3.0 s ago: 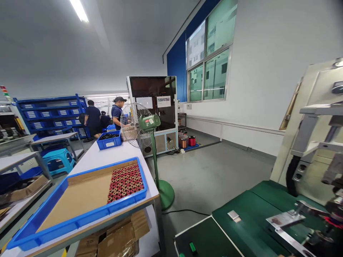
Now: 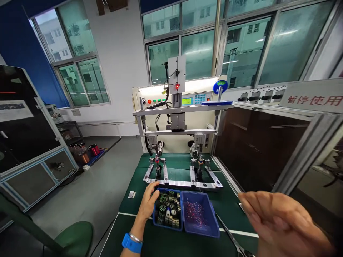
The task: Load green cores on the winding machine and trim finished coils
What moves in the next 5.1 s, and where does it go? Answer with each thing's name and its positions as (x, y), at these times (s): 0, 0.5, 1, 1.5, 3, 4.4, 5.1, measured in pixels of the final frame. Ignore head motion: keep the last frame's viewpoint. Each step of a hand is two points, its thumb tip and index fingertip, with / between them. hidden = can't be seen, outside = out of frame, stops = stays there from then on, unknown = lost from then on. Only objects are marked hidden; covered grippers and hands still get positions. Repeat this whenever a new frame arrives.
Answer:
red wound coil: (158, 161) (158, 161) (158, 161) (158, 161) outside stops
copper wound coil: (200, 161) (200, 161) (200, 161) (201, 161) outside stops
left hand: (157, 190)/(159, 183) (148, 165)/(147, 166) (152, 158)/(154, 162) (156, 153)/(158, 159) outside/(165, 252) (160, 193)/(158, 187) (165, 198)/(162, 190)
right hand: (283, 206)/(282, 226) (217, 163)/(222, 172) (206, 163)/(205, 167) (201, 155)/(198, 161) (169, 207)/(161, 198) (199, 158)/(202, 157) (200, 165)/(201, 164)

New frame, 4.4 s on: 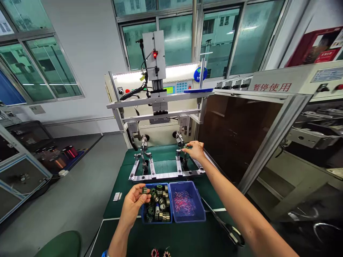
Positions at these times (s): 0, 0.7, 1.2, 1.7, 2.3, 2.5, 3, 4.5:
green stator core: (186, 146) (186, 151) (185, 151) (185, 151) (184, 151) (185, 153) (185, 153) (184, 150)
green stator core: (145, 191) (145, 192) (141, 167) (141, 157) (142, 155) (142, 157) (142, 157) (141, 153)
left hand: (145, 192)/(143, 186) (151, 196)/(148, 188) (144, 170)/(145, 164) (144, 157)/(143, 155) (144, 159)/(144, 156) (150, 181)/(151, 171) (152, 193)/(155, 190) (142, 157)/(141, 155)
right hand: (183, 148)/(186, 147) (184, 154)/(185, 153) (184, 154)/(185, 153) (183, 154)/(185, 153) (183, 154)/(186, 152) (174, 180)/(172, 176) (166, 203)/(163, 202) (183, 152)/(185, 152)

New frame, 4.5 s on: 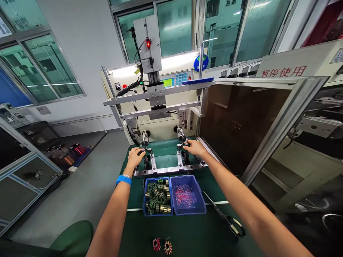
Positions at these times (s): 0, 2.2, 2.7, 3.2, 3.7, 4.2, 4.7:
copper wound coil: (168, 248) hidden (172, 218) (165, 202) (167, 211) (167, 206) (156, 203)
blue and white cylindrical insert: hidden hidden (171, 220) (171, 203) (173, 211) (173, 204) (177, 189)

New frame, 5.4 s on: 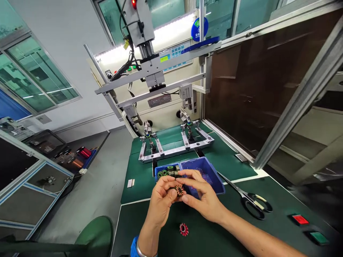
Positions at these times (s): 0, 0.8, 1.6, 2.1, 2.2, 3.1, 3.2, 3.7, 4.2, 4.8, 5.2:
copper wound coil: (180, 190) (183, 190) (187, 194) (188, 196) (190, 198) (192, 204) (194, 205) (193, 204) (189, 197) (190, 192) (197, 195)
black-handled scissors: (244, 195) (244, 195) (244, 195) (244, 195) (244, 195) (244, 195) (244, 195) (244, 195) (245, 193) (250, 200) (224, 196)
left hand: (176, 190)/(174, 180) (186, 198)/(177, 179) (191, 200)/(184, 191) (183, 191)/(186, 186) (185, 192)/(189, 188) (193, 201)/(197, 203) (194, 199)/(198, 204) (195, 197)/(199, 211) (188, 191)/(191, 195) (190, 185)/(191, 190) (204, 186)/(201, 192)
right hand: (184, 193)/(179, 181) (189, 188)/(190, 192) (193, 185)/(192, 192) (194, 192)/(184, 186) (194, 194)/(185, 191) (192, 191)/(193, 199) (191, 191)/(194, 199) (190, 188)/(193, 199) (245, 192)/(242, 190) (270, 216)/(251, 200) (234, 202)/(218, 197)

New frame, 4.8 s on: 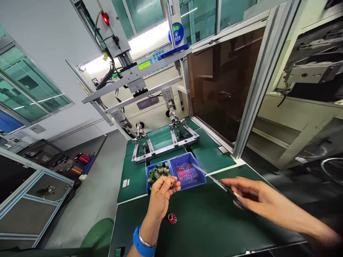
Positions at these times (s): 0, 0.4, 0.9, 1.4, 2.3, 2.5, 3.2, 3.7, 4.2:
copper wound coil: (172, 185) (178, 187) (182, 184) (183, 183) (167, 190) (166, 192) (170, 186) (169, 182) (171, 185)
black-handled scissors: (224, 187) (203, 186) (207, 183) (205, 182) (228, 184) stops
left hand: (171, 179)/(174, 183) (184, 179)/(182, 184) (188, 177)/(186, 181) (188, 177)/(186, 180) (162, 189)/(168, 178) (162, 190)/(169, 178) (175, 190)/(170, 181) (168, 184)/(167, 175) (169, 182)/(170, 181)
right hand: (234, 198)/(223, 186) (207, 190)/(196, 187) (208, 185)/(202, 189) (205, 182)/(202, 187) (178, 184)/(175, 185) (165, 189)/(163, 188) (172, 178)/(171, 185) (174, 185)/(170, 177) (174, 185)/(175, 182)

